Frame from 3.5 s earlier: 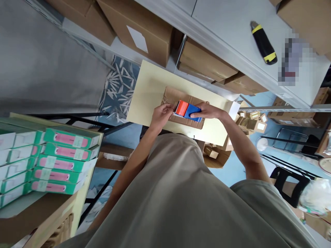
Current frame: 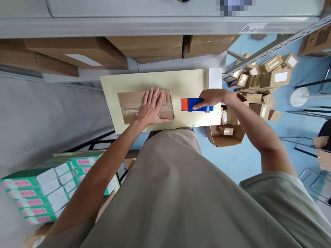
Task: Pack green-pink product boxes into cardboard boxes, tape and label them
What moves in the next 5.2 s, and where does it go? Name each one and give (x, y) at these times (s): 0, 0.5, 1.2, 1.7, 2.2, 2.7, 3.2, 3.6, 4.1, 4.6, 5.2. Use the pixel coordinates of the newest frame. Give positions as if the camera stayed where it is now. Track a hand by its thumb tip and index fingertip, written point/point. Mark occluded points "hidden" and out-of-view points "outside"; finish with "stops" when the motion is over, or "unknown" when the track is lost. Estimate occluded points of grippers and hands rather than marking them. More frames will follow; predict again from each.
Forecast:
orange and blue tape dispenser: (195, 105) (192, 103) (190, 103) outside (108, 24) (197, 103) (195, 105) stops
left hand: (171, 122)/(164, 93) (171, 121)/(164, 94) (169, 116)/(164, 96) (69, 32)/(84, 30) (27, 40)/(57, 52) (143, 97)/(145, 101) (158, 98)/(158, 103) (153, 99)/(155, 101) (145, 106)/(147, 105) (105, 111)/(108, 109) (93, 110)/(95, 110)
right hand: (190, 112)/(201, 112) (186, 110)/(197, 108) (186, 108)/(191, 106) (114, 26)/outside (122, 54)/(120, 34) (194, 110)/(195, 106) (176, 104)/(178, 101) (174, 102)/(175, 101) (175, 104)/(176, 100) (169, 108)/(172, 103) (171, 108)/(176, 102)

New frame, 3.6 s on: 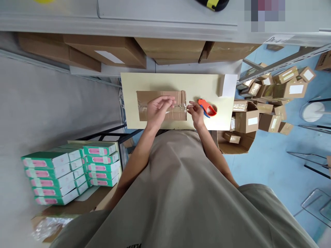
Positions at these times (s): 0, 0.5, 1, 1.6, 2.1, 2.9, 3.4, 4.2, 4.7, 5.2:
left hand: (174, 98)/(174, 100) (164, 103)/(165, 103) (126, 104)/(128, 103) (113, 102)/(114, 103) (110, 105)/(112, 106) (99, 100)/(102, 109) (118, 100)/(119, 101) (126, 107)/(127, 108) (131, 109)/(131, 109) (124, 113)/(130, 114)
right hand: (188, 103)/(188, 103) (189, 105)/(189, 102) (183, 108)/(186, 104) (185, 108)/(190, 103) (184, 109)/(186, 106) (178, 106)/(184, 104) (179, 107)/(185, 104) stops

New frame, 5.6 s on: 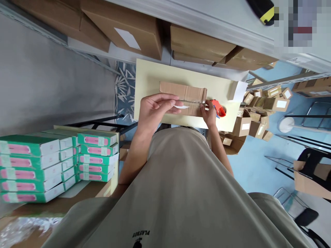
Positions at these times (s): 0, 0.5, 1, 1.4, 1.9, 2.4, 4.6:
left hand: (177, 98)/(176, 98) (158, 89)/(158, 96) (152, 98)/(152, 99) (152, 96)/(153, 100) (156, 98)/(156, 101) (156, 99)/(155, 101) (85, 81)/(92, 79)

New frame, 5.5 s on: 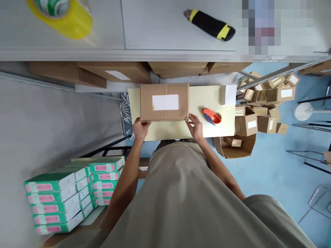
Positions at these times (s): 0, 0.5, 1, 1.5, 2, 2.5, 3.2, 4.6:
orange and blue tape dispenser: (212, 116) (213, 114) (210, 123) (204, 152) (199, 148) (205, 125) (201, 129) (174, 128)
left hand: (150, 122)/(147, 121) (163, 124)/(165, 131) (184, 137)/(182, 138) (196, 154)/(194, 150) (184, 148)/(184, 147) (171, 125)/(169, 126) (175, 114)/(164, 110) unknown
right hand: (186, 119)/(184, 115) (206, 120)/(210, 117) (208, 127)/(210, 124) (206, 156)/(205, 148) (203, 152)/(204, 144) (204, 129)/(207, 125) (198, 133)/(201, 131) (178, 130)/(173, 128)

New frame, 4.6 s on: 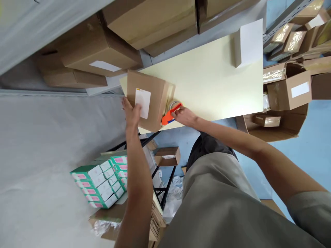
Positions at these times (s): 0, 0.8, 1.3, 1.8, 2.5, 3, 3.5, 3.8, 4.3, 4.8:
brown cardboard box with white label: hidden (148, 98) (144, 105) (145, 104) (143, 105) (145, 107) (140, 107) (155, 112) (146, 103) (148, 106)
orange and blue tape dispenser: (171, 114) (201, 91) (183, 116) (186, 87) (185, 73) stops
right hand: (178, 115)/(173, 114) (202, 99)/(202, 94) (190, 114)/(186, 114) (183, 91)/(189, 86) (172, 97)/(171, 101) (183, 100)/(179, 108) (167, 105)/(173, 100) (170, 106)/(181, 105) (164, 121)/(172, 113) (190, 89)/(189, 77)

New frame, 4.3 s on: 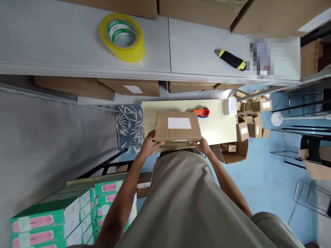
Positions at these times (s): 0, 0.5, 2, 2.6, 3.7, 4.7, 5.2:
white label sheet: (233, 107) (233, 107) (233, 107) (233, 107) (234, 103) (233, 97) (231, 96)
left hand: (163, 142)/(160, 132) (156, 141)/(152, 129) (223, 115)/(216, 118) (232, 117)/(227, 120) (233, 117)/(230, 119) (231, 107)/(225, 103) (232, 109)/(224, 103)
right hand: (189, 141)/(191, 136) (204, 122)/(202, 115) (230, 106)/(228, 102) (232, 100)/(227, 100) (231, 106)/(227, 107) (235, 85)/(232, 88) unknown

